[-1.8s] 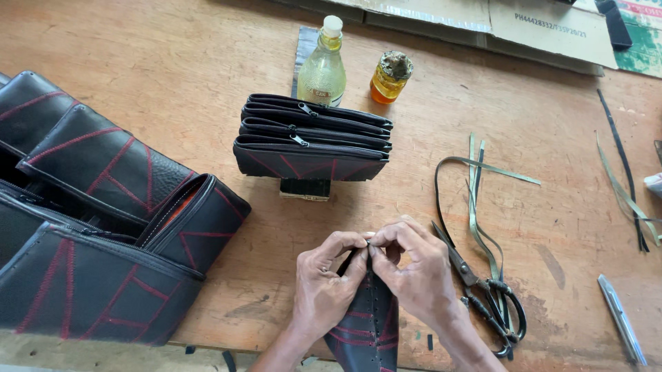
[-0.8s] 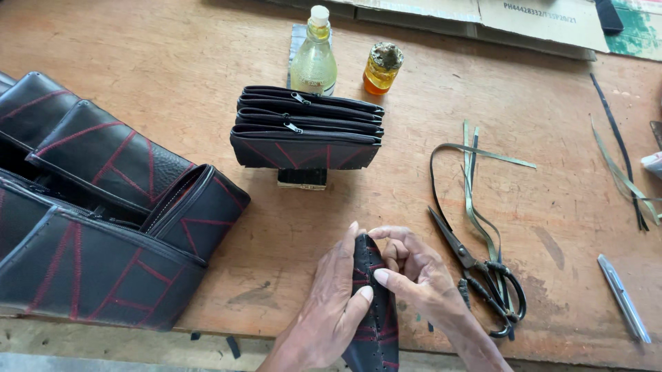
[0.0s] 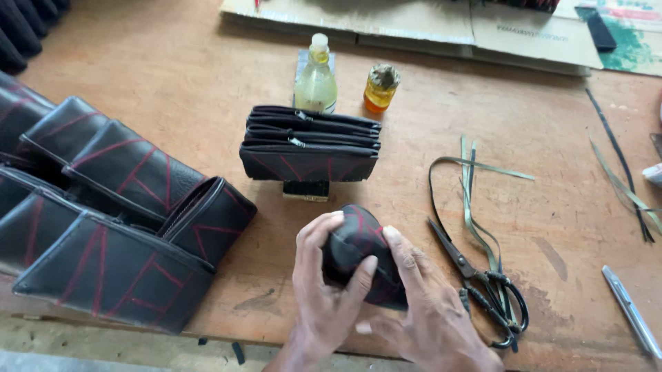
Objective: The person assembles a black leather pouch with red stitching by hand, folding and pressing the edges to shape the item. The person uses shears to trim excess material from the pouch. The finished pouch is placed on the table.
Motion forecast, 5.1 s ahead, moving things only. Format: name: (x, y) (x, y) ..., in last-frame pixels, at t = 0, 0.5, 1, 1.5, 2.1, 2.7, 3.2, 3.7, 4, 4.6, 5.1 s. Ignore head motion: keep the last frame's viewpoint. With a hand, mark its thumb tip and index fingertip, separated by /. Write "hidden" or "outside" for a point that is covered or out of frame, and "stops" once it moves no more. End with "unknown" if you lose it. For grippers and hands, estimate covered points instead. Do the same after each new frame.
black leather pouch with red stitching: (362, 253) (360, 241) (354, 238) (354, 238) (357, 234) (358, 242) (359, 246) (356, 234) stops
left hand: (371, 263)/(342, 221) (349, 263)/(348, 242) (365, 281)/(348, 244) (362, 278)/(346, 241) (365, 276)/(346, 246) (360, 295)/(343, 258) (362, 305)/(341, 268) (355, 283)/(343, 237) (355, 278)/(343, 235) (362, 279)/(350, 242) (367, 268)/(358, 240)
right hand: (376, 305)/(399, 227) (368, 281)/(363, 233) (386, 280)/(380, 258) (381, 280)/(376, 258) (376, 277)/(376, 258) (380, 294)/(375, 277) (375, 307)/(376, 291) (375, 282)/(379, 263) (370, 277)/(376, 259) (392, 275)/(389, 258) (397, 272)/(397, 248)

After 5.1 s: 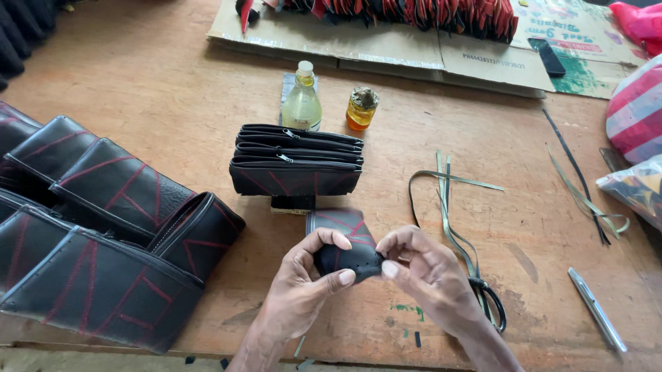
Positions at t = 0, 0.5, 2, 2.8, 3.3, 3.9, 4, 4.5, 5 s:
black leather pouch with red stitching: (346, 243) (387, 250) (346, 259) (350, 257) (352, 263) (355, 265) (355, 266) (359, 269) (368, 251)
left hand: (354, 278)/(345, 252) (357, 348)/(351, 325) (323, 310)/(313, 265) (323, 305)/(307, 280) (325, 324)/(315, 279) (328, 333)/(324, 285) (327, 331)/(322, 269) (336, 340)/(335, 276) (346, 307)/(355, 259)
right hand: (383, 281)/(382, 258) (377, 278)/(382, 232) (328, 319)/(327, 285) (323, 313)/(323, 279) (348, 323)/(336, 299) (347, 326)/(344, 308) (347, 327)/(340, 306) (347, 340)/(347, 323) (363, 309)/(355, 279)

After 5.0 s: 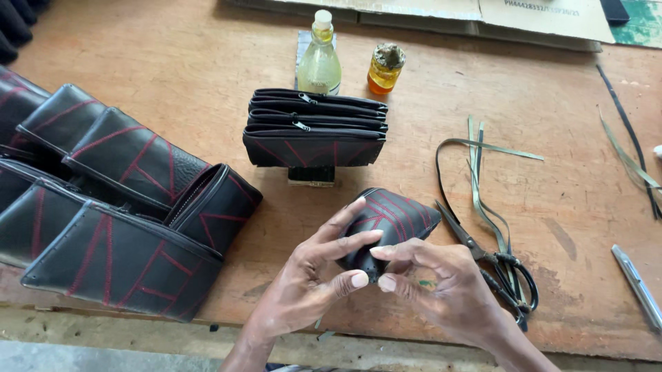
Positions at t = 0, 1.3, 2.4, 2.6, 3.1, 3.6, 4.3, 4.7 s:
black leather pouch with red stitching: (391, 225) (388, 211) (389, 215) (379, 219) (381, 215) stops
left hand: (367, 283)/(377, 234) (380, 252)/(387, 216) (381, 250)/(351, 191) (377, 264)/(372, 199) (376, 255)/(390, 220) (380, 271)/(401, 232) (383, 255)/(395, 224) (391, 268)/(399, 234)
right hand: (384, 284)/(376, 254) (400, 255)/(387, 229) (407, 251)/(395, 228) (409, 257)/(399, 240) (406, 250)/(399, 237) (400, 266)/(412, 254) (398, 258)/(401, 240) (397, 256)/(407, 249)

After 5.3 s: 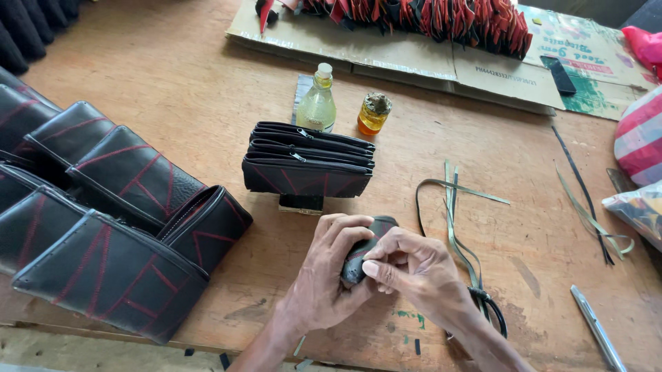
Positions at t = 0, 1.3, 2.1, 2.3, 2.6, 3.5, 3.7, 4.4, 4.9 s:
black leather pouch with red stitching: (365, 248) (376, 295) (354, 294) (349, 298) (345, 290) (349, 297) (340, 293) (338, 308) (321, 246)
long thin leather strip: (417, 190) (417, 190) (417, 190) (417, 190) (417, 190) (409, 192) (408, 178) (492, 365) (491, 338)
left hand: (378, 278)/(372, 233) (382, 286)/(374, 254) (340, 240)/(342, 234) (323, 230)/(333, 245) (340, 255)/(318, 220) (337, 269)/(332, 250) (311, 254)/(304, 232) (293, 314)/(284, 251) (310, 293)/(291, 241)
right hand: (369, 270)/(372, 266) (381, 269)/(378, 259) (385, 285)/(374, 251) (415, 270)/(377, 263) (371, 339)/(370, 277) (481, 202)/(479, 196) (485, 194)/(485, 187) outside (401, 340)/(401, 329)

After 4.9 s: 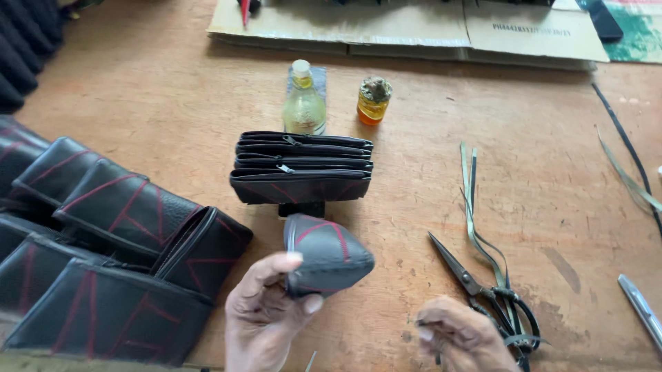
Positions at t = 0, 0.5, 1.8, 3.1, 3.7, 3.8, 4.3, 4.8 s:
black leather pouch with red stitching: (326, 256) (351, 269) (357, 264) (387, 261) (383, 265) (383, 266) (390, 264) (388, 266)
long thin leather strip: (520, 340) (521, 342) (382, 271) (446, 326) (414, 277) (409, 281) (406, 285) (401, 291)
left hand: (318, 306)/(295, 254) (365, 308)/(358, 259) (355, 281)/(361, 252) (400, 276)/(404, 250) (394, 282)/(401, 254) (390, 283)/(397, 256) (394, 289)/(390, 269) (398, 294)/(393, 268)
right hand: (426, 335)/(425, 324) (408, 310)/(406, 301) (402, 274)/(398, 265) (416, 269)/(426, 259) (405, 279)/(425, 268) (412, 288)/(425, 272) (438, 291)/(451, 270) (440, 291)/(450, 288)

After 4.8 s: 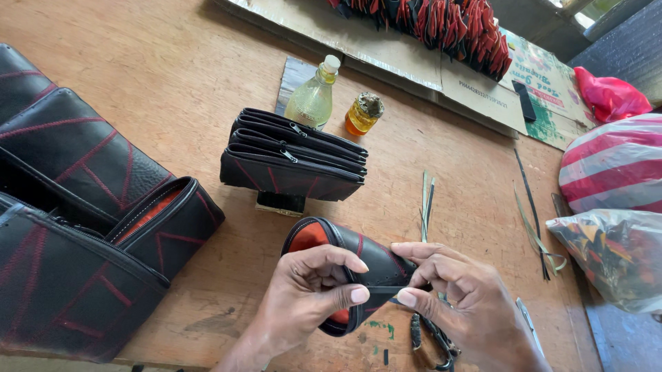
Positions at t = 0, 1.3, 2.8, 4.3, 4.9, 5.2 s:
black leather pouch with red stitching: (357, 269) (349, 271) (336, 275) (296, 256) (294, 251) (296, 249)
long thin leather strip: (385, 290) (379, 287) (402, 296) (358, 324) (320, 301) (345, 316)
left hand: (364, 296)/(361, 271) (363, 296)/(353, 286) (351, 290)/(314, 289) (335, 312)/(341, 221) (311, 318)/(346, 252) (310, 307)/(339, 254)
right hand: (401, 297)/(409, 295) (392, 293)/(409, 291) (403, 284)/(405, 285) (366, 346)/(370, 293) (332, 312)/(317, 300) (343, 300)/(337, 289)

